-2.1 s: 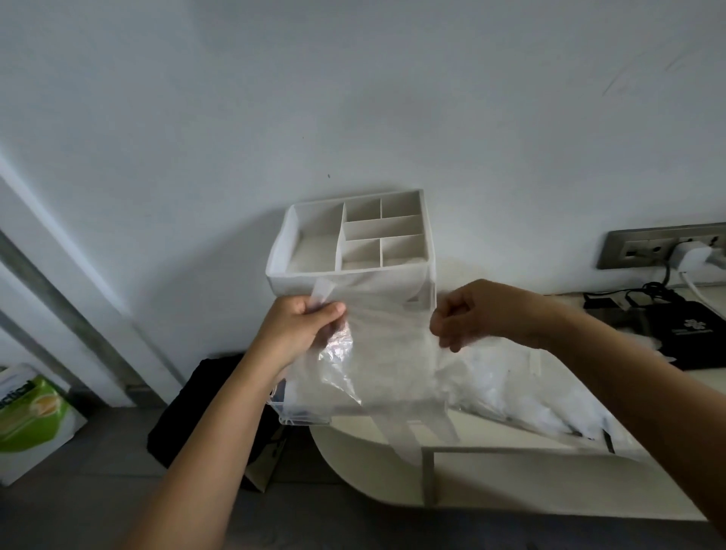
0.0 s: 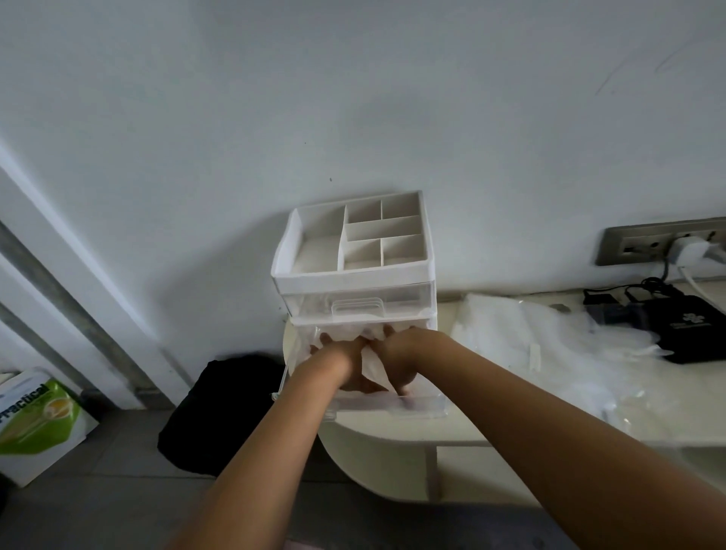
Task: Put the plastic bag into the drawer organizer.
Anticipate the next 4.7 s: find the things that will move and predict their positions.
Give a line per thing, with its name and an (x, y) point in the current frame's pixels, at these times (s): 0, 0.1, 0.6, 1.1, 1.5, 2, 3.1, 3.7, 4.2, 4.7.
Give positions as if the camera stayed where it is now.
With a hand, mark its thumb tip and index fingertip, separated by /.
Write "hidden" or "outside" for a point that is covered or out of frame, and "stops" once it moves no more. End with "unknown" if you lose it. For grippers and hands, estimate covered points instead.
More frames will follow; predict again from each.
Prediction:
clear plastic glove: hidden hidden hidden hidden (605, 352) (634, 349) (616, 335) (696, 279) (618, 302) (515, 366)
left hand: (382, 396)/(360, 340) (391, 395)/(366, 343) (389, 326)/(364, 346) (584, 367)/(570, 359) (580, 411)/(554, 362) (595, 403)/(549, 358) (572, 392)/(542, 354) (633, 323)/(599, 340) (576, 309)/(578, 323) (536, 343)/(525, 302)
right hand: (404, 396)/(372, 351) (406, 392)/(377, 352) (539, 338)/(582, 345) (683, 374)/(678, 354) (647, 352)/(664, 363) (698, 337)/(689, 331) (687, 308)/(675, 315) outside outside/(718, 250) (560, 347)/(531, 303)

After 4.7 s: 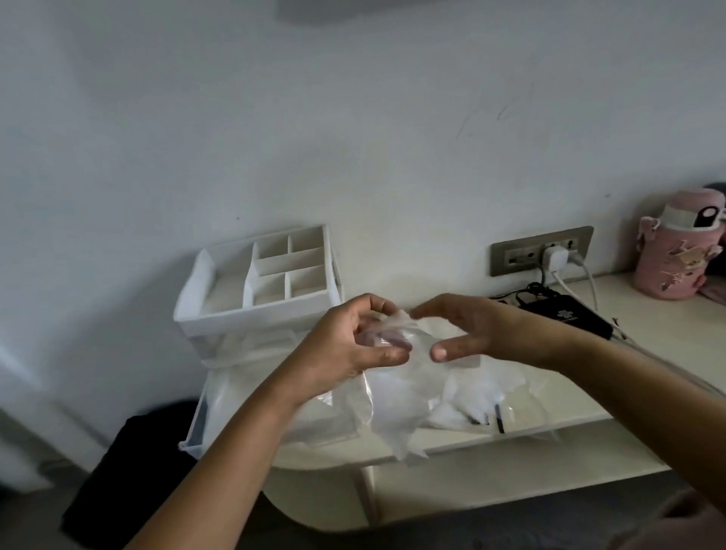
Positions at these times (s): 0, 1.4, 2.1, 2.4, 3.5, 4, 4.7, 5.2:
clear plastic glove: (397, 380) (280, 389) (261, 402) (259, 402) (288, 397) (293, 391) (300, 391) (277, 401)
left hand: (410, 357)/(401, 321) (226, 360)/(223, 367) (230, 365)/(221, 371) (238, 356)/(236, 362) (284, 415)/(274, 384) (307, 402)/(298, 364) (306, 402)/(292, 362) (459, 356)/(439, 368)
right hand: (426, 358)/(412, 320) (317, 353)/(329, 358) (272, 401)/(260, 377) (263, 407)/(258, 375) (327, 387)/(319, 391) (315, 405)/(313, 390) (387, 349)/(381, 356) (512, 359)/(524, 354)

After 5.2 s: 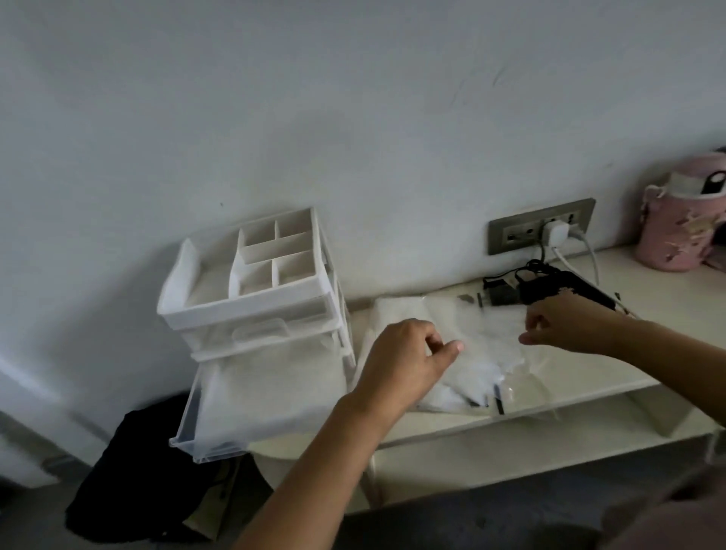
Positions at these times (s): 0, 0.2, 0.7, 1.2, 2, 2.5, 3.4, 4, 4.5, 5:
clear plastic glove: hidden hidden (501, 339) (501, 325) (535, 293) (483, 305) (300, 364) (293, 371) (272, 388) (274, 386)
left hand: (458, 338)/(438, 351) (486, 362)/(469, 350) (503, 391)/(460, 345) (512, 392)/(464, 347) (495, 311)/(499, 334) (433, 277)/(428, 291) (251, 310)/(250, 324) (229, 361)/(227, 370) (226, 357)/(217, 368) (244, 346)/(236, 354)
right hand: (513, 340)/(526, 334) (526, 349)/(528, 322) (542, 359)/(543, 360) (556, 302)/(556, 306) (583, 222)/(564, 221) (551, 274)/(540, 273) (339, 320)/(348, 326) (310, 309)/(323, 299) (264, 396)/(251, 366) (272, 418)/(275, 371)

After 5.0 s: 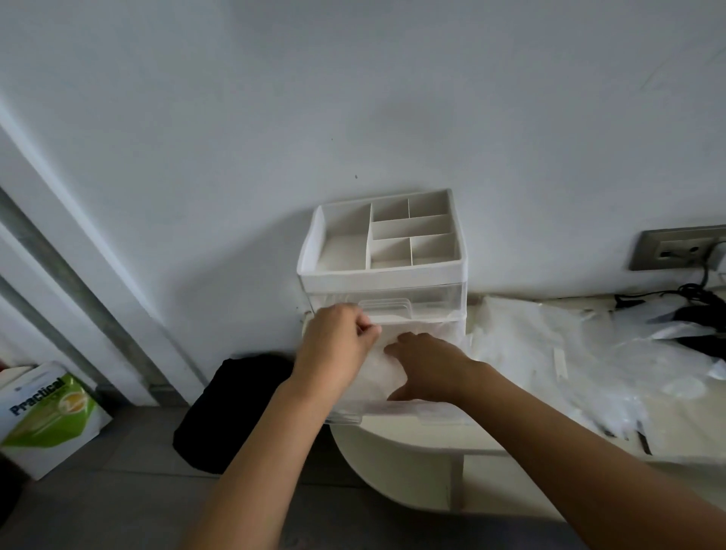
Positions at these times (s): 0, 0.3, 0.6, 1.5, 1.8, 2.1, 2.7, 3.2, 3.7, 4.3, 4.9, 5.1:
clear plastic glove: (383, 365) (391, 362) (389, 360) (404, 363) (383, 352) (380, 368) stops
clear plastic glove: hidden hidden hidden hidden hidden hidden hidden hidden (660, 352) (679, 338) outside outside
left hand: (372, 321)/(363, 327) (398, 380)/(373, 332) (408, 395)/(380, 340) (407, 381)/(375, 336) (448, 378)/(452, 362) (458, 415)/(471, 406) (602, 336)/(569, 349) (655, 404)/(607, 353) (690, 419)/(612, 361) (678, 386)/(602, 348) (698, 352)/(691, 363) (679, 383)/(669, 387)
right hand: (384, 397)/(385, 350) (386, 396)/(390, 335) (397, 370)/(398, 324) (481, 364)/(467, 370) (481, 367)/(470, 374) (470, 363)/(428, 356) (672, 354)/(714, 358) (718, 354)/outside (709, 373)/(719, 366) outside outside outside

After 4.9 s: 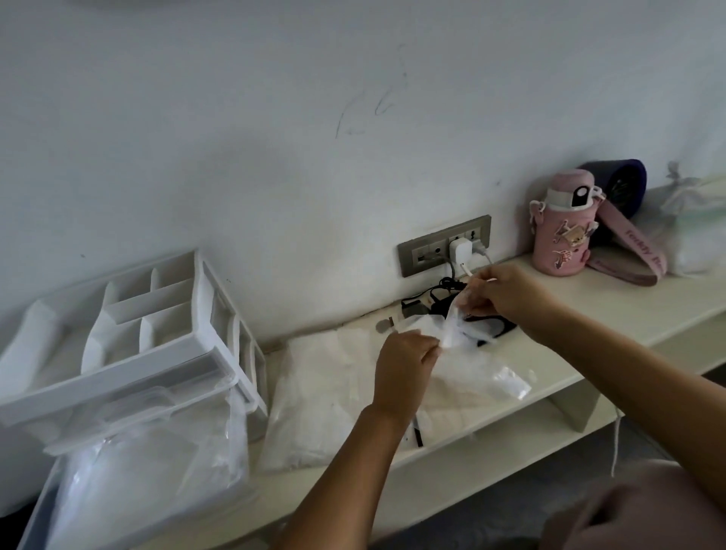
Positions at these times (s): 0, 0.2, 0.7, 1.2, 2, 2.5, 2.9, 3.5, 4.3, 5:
clear plastic glove: (451, 335) (449, 325) (453, 252) (437, 305) (359, 356) (202, 469) (155, 538) (154, 472) (150, 461) (167, 475)
left hand: (435, 344)/(436, 353) (438, 370)/(436, 374) (415, 327)/(419, 334) (385, 301)/(440, 310) (333, 380)/(338, 380) (232, 434)/(230, 427) (134, 508)/(130, 496) (100, 443)/(94, 436) (106, 454)/(94, 466) (138, 453)/(134, 442)
right hand: (472, 280)/(465, 292) (487, 249)/(483, 258) (494, 215)/(499, 217) (484, 238)/(466, 234) (387, 268)/(385, 272) (235, 401)/(222, 338) (156, 501)/(170, 484) (174, 406)/(188, 413) (135, 467)/(89, 466) (159, 507)/(153, 445)

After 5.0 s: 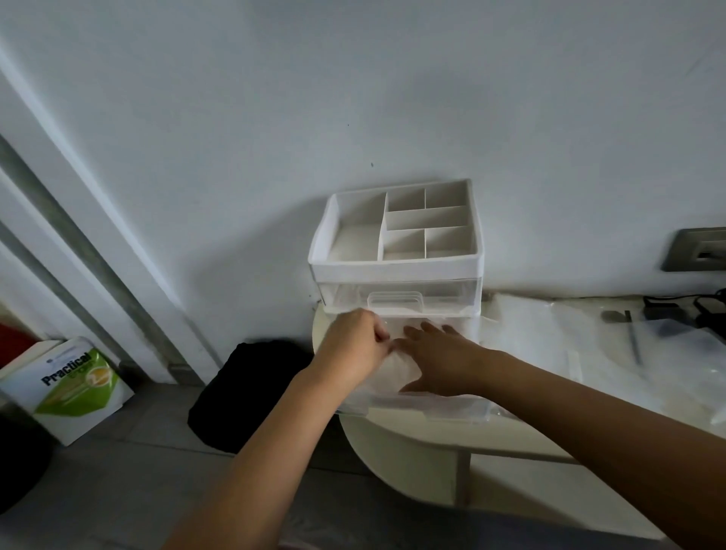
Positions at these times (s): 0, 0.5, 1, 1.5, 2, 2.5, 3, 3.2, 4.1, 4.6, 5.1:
clear plastic glove: (395, 369) (398, 363) (407, 359) (414, 356) (416, 356) (370, 360) stops
clear plastic glove: (686, 363) (686, 363) (686, 363) (686, 363) (686, 363) (686, 363) outside outside outside (569, 315) (487, 386)
left hand: (395, 341)/(387, 331) (400, 377)/(379, 322) (408, 369)/(385, 325) (439, 384)/(401, 326) (457, 361)/(443, 317) (686, 366)/(645, 372) (691, 451)/(651, 387) (691, 450)/(650, 387) outside (577, 293)/(586, 303) (550, 323)/(523, 357)
right hand: (395, 390)/(387, 340) (399, 382)/(387, 338) (449, 385)/(450, 364) (439, 352)/(426, 322) (524, 325)/(524, 322) outside outside outside outside (670, 226)/(630, 265) (525, 354)/(516, 346)

